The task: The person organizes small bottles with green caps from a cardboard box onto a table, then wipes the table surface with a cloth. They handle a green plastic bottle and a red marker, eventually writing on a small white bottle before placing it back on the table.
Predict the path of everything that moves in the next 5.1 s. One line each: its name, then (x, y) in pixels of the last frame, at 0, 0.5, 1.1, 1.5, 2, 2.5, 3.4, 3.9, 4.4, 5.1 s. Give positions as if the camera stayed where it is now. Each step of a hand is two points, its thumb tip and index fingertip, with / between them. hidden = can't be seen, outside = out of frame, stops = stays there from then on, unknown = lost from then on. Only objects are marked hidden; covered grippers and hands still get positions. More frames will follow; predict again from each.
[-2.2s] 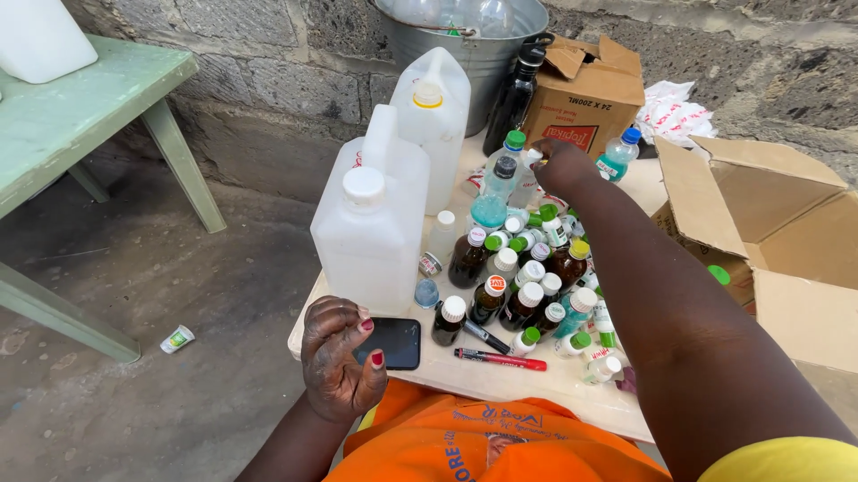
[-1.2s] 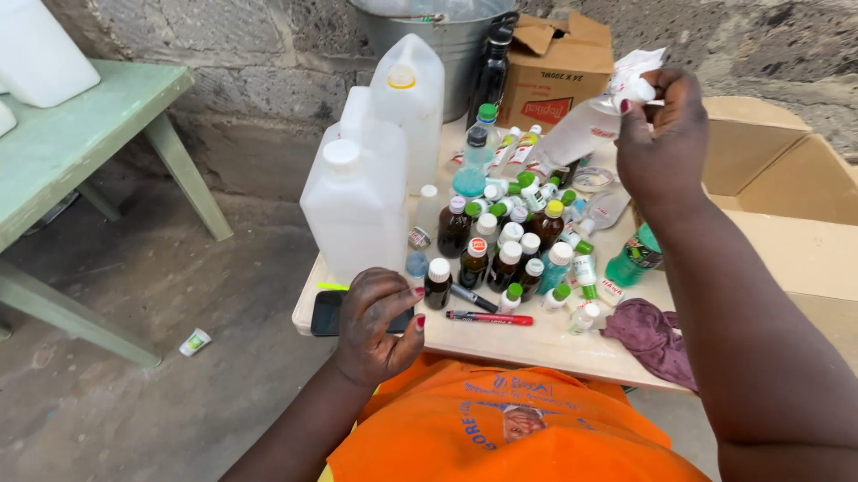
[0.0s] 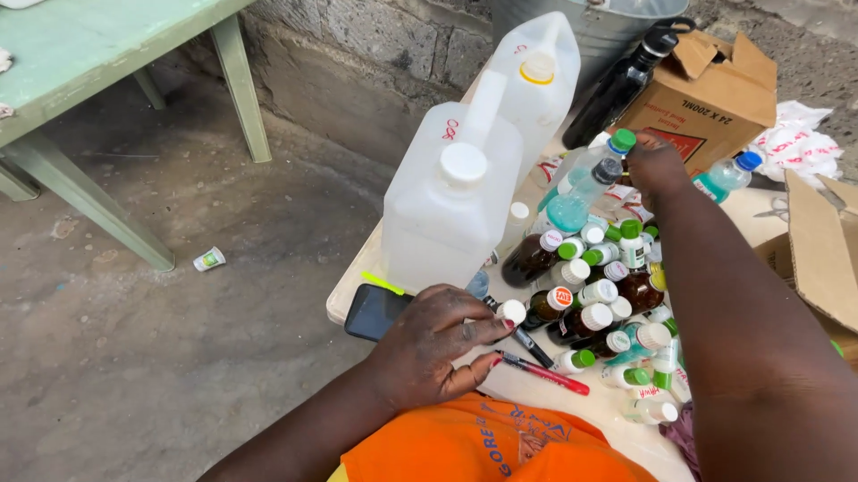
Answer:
small white plastic bottle: (511, 232) (533, 236) (581, 247) (506, 352) (519, 396) (509, 400) (602, 476) (662, 480) outside (612, 452)
red marker: (543, 372) (543, 372) (543, 372) (543, 372) (548, 396) (554, 422) outside outside outside outside
left hand: (497, 358)/(508, 328) (464, 330)/(472, 304) (500, 359)/(493, 303) (527, 396)/(506, 344) (530, 423)/(544, 398) (525, 425)/(529, 383) outside/(618, 478) outside/(678, 474) outside outside
right hand: (615, 144)/(610, 139) (512, 223)/(520, 207) (618, 263)/(601, 235) (557, 413)/(572, 361) (549, 393)/(546, 376) (578, 438)/(574, 400) (645, 445)/(625, 469) (687, 467)/outside outside outside

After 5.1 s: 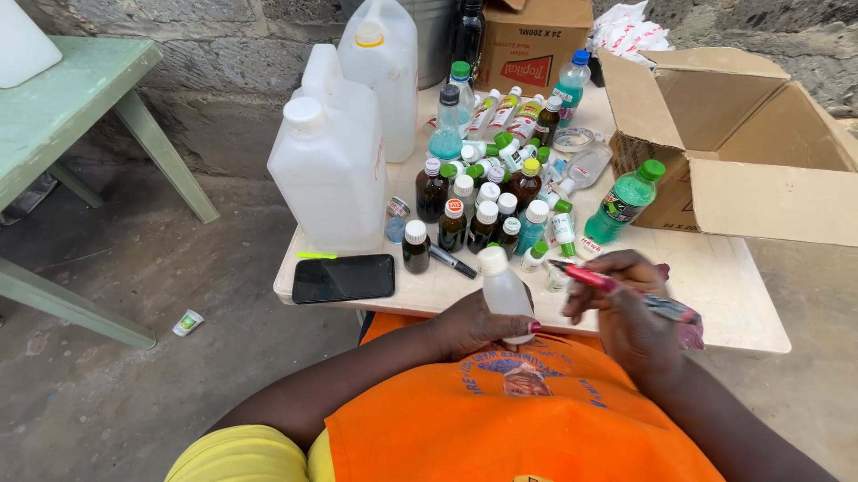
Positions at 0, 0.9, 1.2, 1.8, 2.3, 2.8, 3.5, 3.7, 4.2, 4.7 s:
red marker: (623, 292) (587, 327) (583, 322) (576, 327) (582, 327) (576, 326) (575, 337) (573, 337) (574, 333) (583, 331)
left hand: (534, 329)/(532, 319) (529, 341)/(530, 299) (531, 339)/(531, 295) (514, 322)/(518, 287) stops
right hand: (615, 289)/(597, 271) (542, 312)/(551, 303) (545, 309)/(553, 292) (539, 312)/(549, 296) (541, 311)/(551, 293) (536, 307)/(548, 287) (532, 314)/(537, 306) (532, 317)/(537, 306) (532, 310)/(540, 300) (543, 304)/(550, 298)

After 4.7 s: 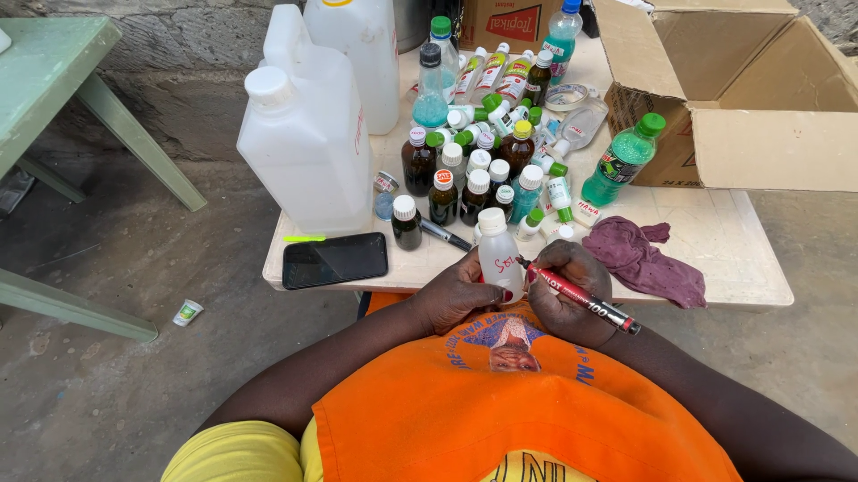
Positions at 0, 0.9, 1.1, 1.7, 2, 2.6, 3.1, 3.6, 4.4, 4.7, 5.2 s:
small white plastic bottle: (500, 256) (499, 262) (497, 262) (494, 265) (493, 268) (492, 271) (491, 258) (511, 263) (595, 253) stops
red marker: (579, 296) (579, 294) (575, 294) (575, 295) (574, 292) (573, 285) (577, 289) (595, 250) (639, 265) (634, 270) (638, 274)
left hand: (507, 294)/(514, 258) (508, 302)/(516, 265) (504, 300)/(513, 264) (499, 302)/(513, 269) (494, 308)/(513, 274) (493, 311)/(516, 272) (497, 296)/(509, 264) (506, 304)/(520, 263) (464, 192)/(463, 190) (443, 152)/(451, 151) (448, 161)/(450, 147)
right hand: (537, 271)/(544, 265) (538, 269)/(542, 258) (536, 272)/(542, 260) (534, 275)/(537, 265) (533, 273)/(535, 264) (531, 267)/(532, 261) (531, 273)/(535, 262) (543, 232)/(548, 209) (589, 249)/(610, 218) (597, 255)/(615, 228) (598, 263)/(621, 231)

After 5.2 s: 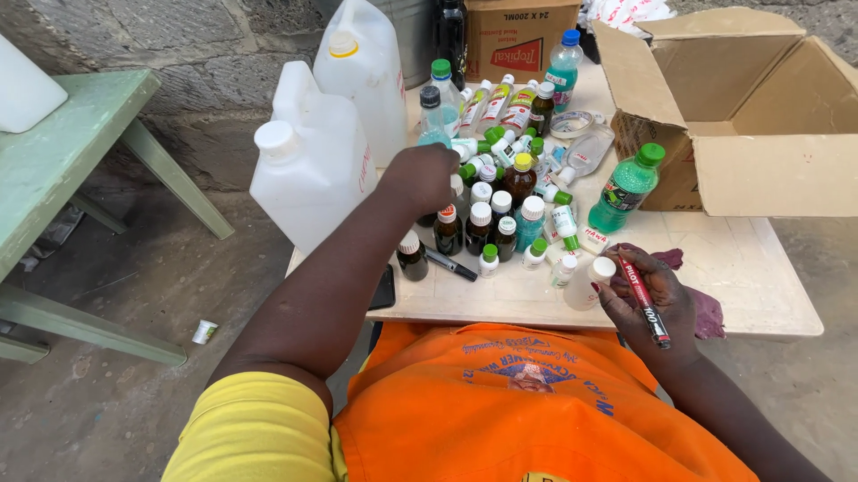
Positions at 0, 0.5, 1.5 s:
red marker: (642, 299) (643, 297) (562, 310)
small clear glass bottle with white cap: (457, 194) (442, 157) (487, 260)
left hand: (451, 189)/(452, 175) (441, 136)/(424, 127) (493, 216)/(480, 211)
right hand: (601, 287)/(623, 255) (608, 284)/(627, 251) (520, 289)/(526, 280)

